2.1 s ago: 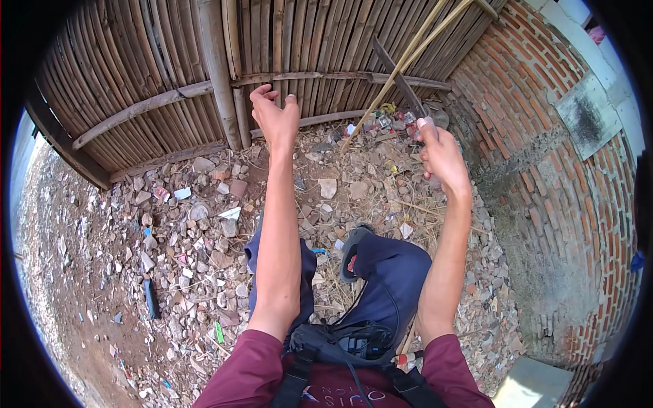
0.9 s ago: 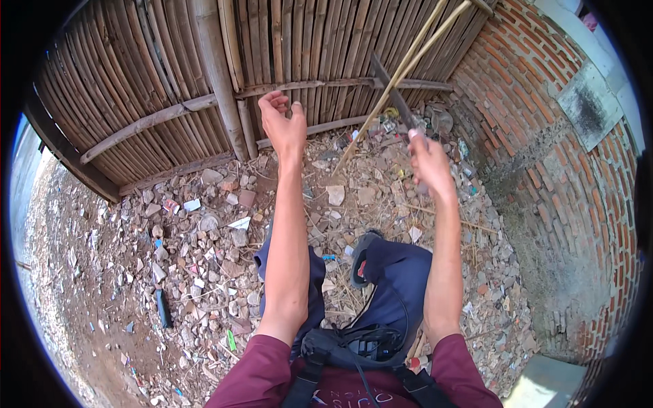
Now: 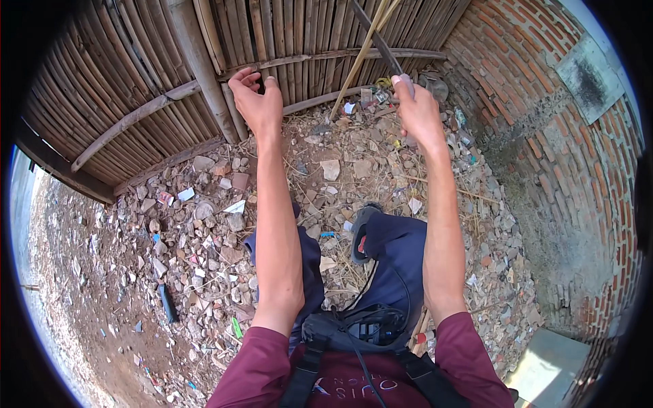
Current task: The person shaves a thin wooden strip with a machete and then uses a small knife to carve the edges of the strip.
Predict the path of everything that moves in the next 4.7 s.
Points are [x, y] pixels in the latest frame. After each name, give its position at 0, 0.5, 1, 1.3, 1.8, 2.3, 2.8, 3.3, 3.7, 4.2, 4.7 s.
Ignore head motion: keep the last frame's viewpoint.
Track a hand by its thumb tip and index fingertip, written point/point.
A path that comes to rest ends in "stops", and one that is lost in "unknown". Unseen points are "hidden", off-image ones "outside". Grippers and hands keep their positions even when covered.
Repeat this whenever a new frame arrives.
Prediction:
machete: [384, 49] [354, 118] [403, 62] [454, 60] [420, 128] [463, 83] [417, 106] [415, 131] [441, 98] [407, 136] [464, 92]
thin bamboo strip: [364, 49] [344, 90] [398, 44] [450, 42] [429, 103] [469, 67] [423, 72] [433, 100] [459, 76] [428, 113] [484, 76]
left hand: [270, 78]/[251, 72] [276, 83]/[256, 73] [284, 91]/[264, 77] [270, 91]/[250, 80] [277, 90]/[257, 78] [262, 94]/[241, 84] [263, 92]/[243, 82] [271, 89]/[251, 78] [264, 91]/[244, 81] stops
right hand: [394, 80]/[396, 105] [360, 134]/[366, 146] [424, 99]/[421, 120] [470, 104]/[463, 121] [432, 160]/[432, 167] [466, 132]/[457, 146] [434, 143]/[435, 148] [425, 162]/[424, 169] [449, 142]/[443, 153] [416, 162]/[414, 174] [464, 136]/[455, 148]

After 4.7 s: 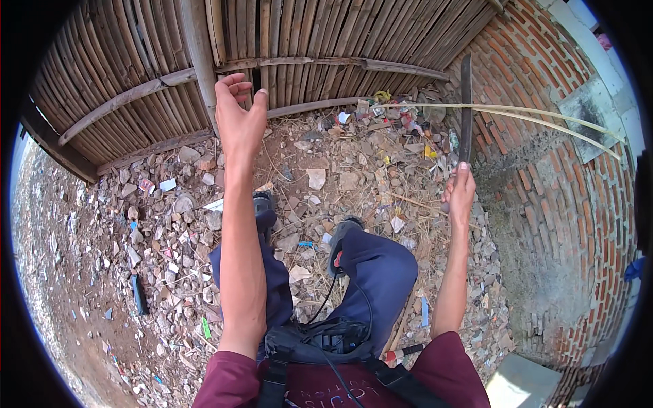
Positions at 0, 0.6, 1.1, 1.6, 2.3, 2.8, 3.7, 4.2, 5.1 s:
machete: [466, 120] [419, 136] [398, 156] [446, 107] [426, 135] [384, 167] [385, 163] [421, 132] [398, 159]
thin bamboo strip: [490, 107] [450, 108] [423, 125] [482, 87] [459, 108] [416, 152] [412, 128] [457, 102] [428, 120]
right hand: [460, 165]/[449, 175] [429, 173]/[426, 183] [404, 179]/[402, 193] [446, 154]/[437, 165] [431, 170]/[424, 182] [394, 193]/[392, 204] [395, 192]/[397, 198] [426, 167]/[419, 181] [399, 184]/[399, 190]

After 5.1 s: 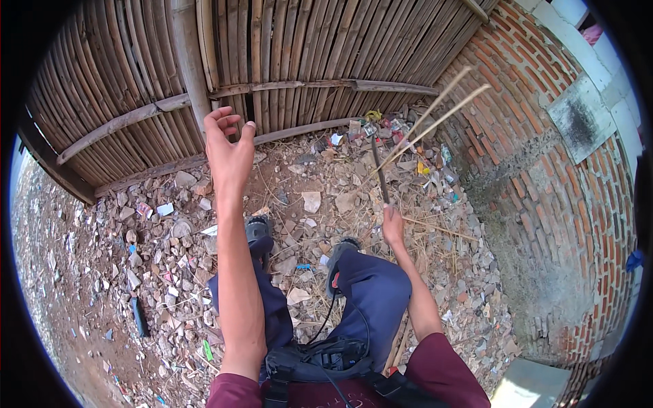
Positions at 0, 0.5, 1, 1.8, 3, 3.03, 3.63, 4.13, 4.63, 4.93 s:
machete: [382, 177] [393, 140] [364, 172] [374, 179] [387, 144] [387, 145] [382, 148] [362, 191] [377, 198] [375, 197]
thin bamboo strip: [408, 136] [434, 103] [394, 122] [415, 165] [432, 106] [432, 107] [431, 104] [407, 177] [424, 182] [418, 164]
right hand: [384, 202]/[385, 207] [399, 179]/[394, 190] [375, 199]/[375, 208] [379, 201]/[377, 214] [392, 181]/[390, 194] [392, 183]/[391, 195] [392, 179]/[393, 192] [375, 208]/[376, 222] [392, 216]/[395, 230] [383, 218]/[387, 226]

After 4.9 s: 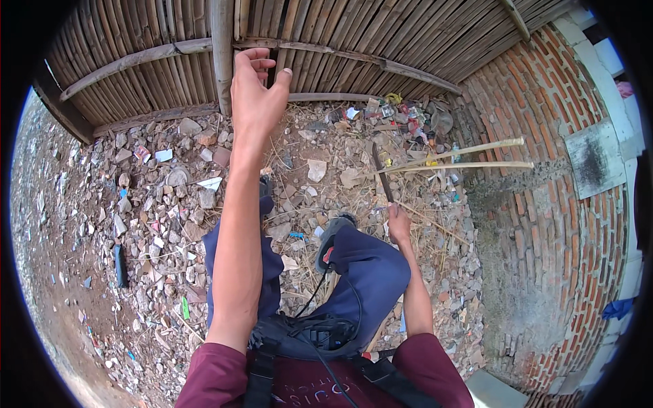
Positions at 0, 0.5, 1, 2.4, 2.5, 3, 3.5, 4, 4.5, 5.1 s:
machete: [384, 180] [419, 148] [374, 174] [453, 144] [438, 160] [435, 202] [414, 228] [481, 209] [406, 226] [381, 194]
thin bamboo strip: [434, 157] [478, 138] [412, 122] [502, 127] [494, 142] [487, 186] [467, 204] [522, 206] [455, 236] [462, 177]
left hand: [279, 72]/[258, 55] [281, 73]/[260, 56] [283, 74]/[260, 56] [269, 73]/[248, 57] [262, 74]/[241, 58] [282, 76]/[263, 58] [282, 75]/[263, 57] [278, 75]/[258, 58] [280, 75]/[260, 56] [412, 173]/[409, 118]
right hand: [387, 202]/[389, 211] [418, 184]/[412, 193] [377, 196]/[376, 207] [446, 181]/[436, 188] [427, 194]/[421, 198] [431, 226]/[420, 236] [410, 245]/[408, 252] [471, 235]/[459, 241] [397, 238]/[389, 247] [394, 214]/[393, 221]

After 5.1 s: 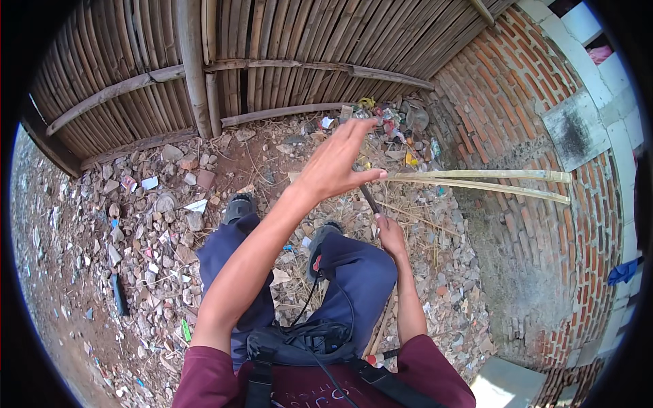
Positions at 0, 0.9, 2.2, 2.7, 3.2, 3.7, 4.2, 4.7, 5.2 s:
machete: [370, 200] [326, 166] [362, 189] [387, 265] [388, 299] [380, 295] stops
thin bamboo strip: [449, 174] [431, 164] [327, 95] [272, 79] [294, 87] [303, 119] [289, 113] [303, 121] [297, 114]
thin bamboo strip: hidden hidden [430, 156] [379, 211] stops
left hand: [390, 174]/[382, 121] [393, 168]/[383, 157] [346, 100]/[339, 114] [307, 86]/[310, 102] [312, 82]/[319, 97] [290, 80]/[305, 91] [276, 78]/[294, 89] stops
right hand: [385, 219]/[385, 225] [354, 221]/[362, 224] [367, 222]/[366, 227] [375, 279]/[376, 285] [366, 324]/[375, 324] [365, 331]/[376, 332] [358, 342]/[362, 343] [354, 343]/[358, 343] [357, 330]/[362, 328]

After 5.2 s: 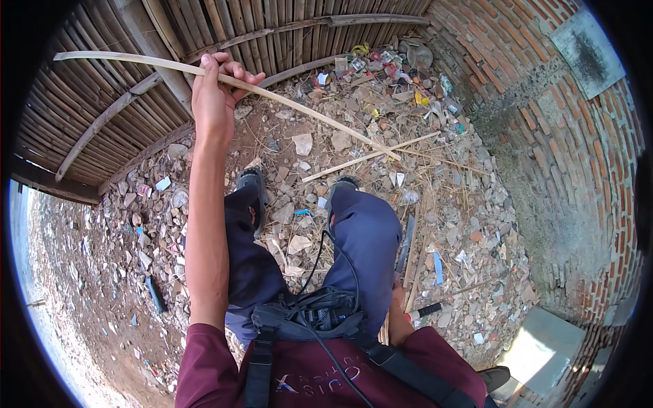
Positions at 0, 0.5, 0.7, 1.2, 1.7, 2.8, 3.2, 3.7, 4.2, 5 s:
thin bamboo strip: [233, 82] [234, 84] [235, 85] [232, 82] [248, 84] [267, 96] [277, 85] [279, 96] [274, 141] [306, 171]
small knife with green handle: hidden hidden hidden hidden hidden hidden [424, 244] [460, 128] [431, 107] [450, 113]
left hand: [203, 57]/[226, 59] [205, 59]/[229, 61] [205, 58]/[231, 62] [208, 56]/[233, 60] [218, 52]/[248, 52] [206, 58]/[238, 50] [188, 72]/[209, 64] [170, 133]/[170, 120] [197, 184]/[215, 157] [263, 219]/[252, 219]
right hand: [389, 286]/[395, 283] [388, 281]/[393, 280] [388, 280]/[393, 278] [388, 275]/[392, 275] [387, 273]/[391, 273] [394, 266]/[395, 267] [435, 239]/[429, 239] [437, 127]/[441, 118] [407, 91]/[394, 86] [440, 98]/[428, 87]

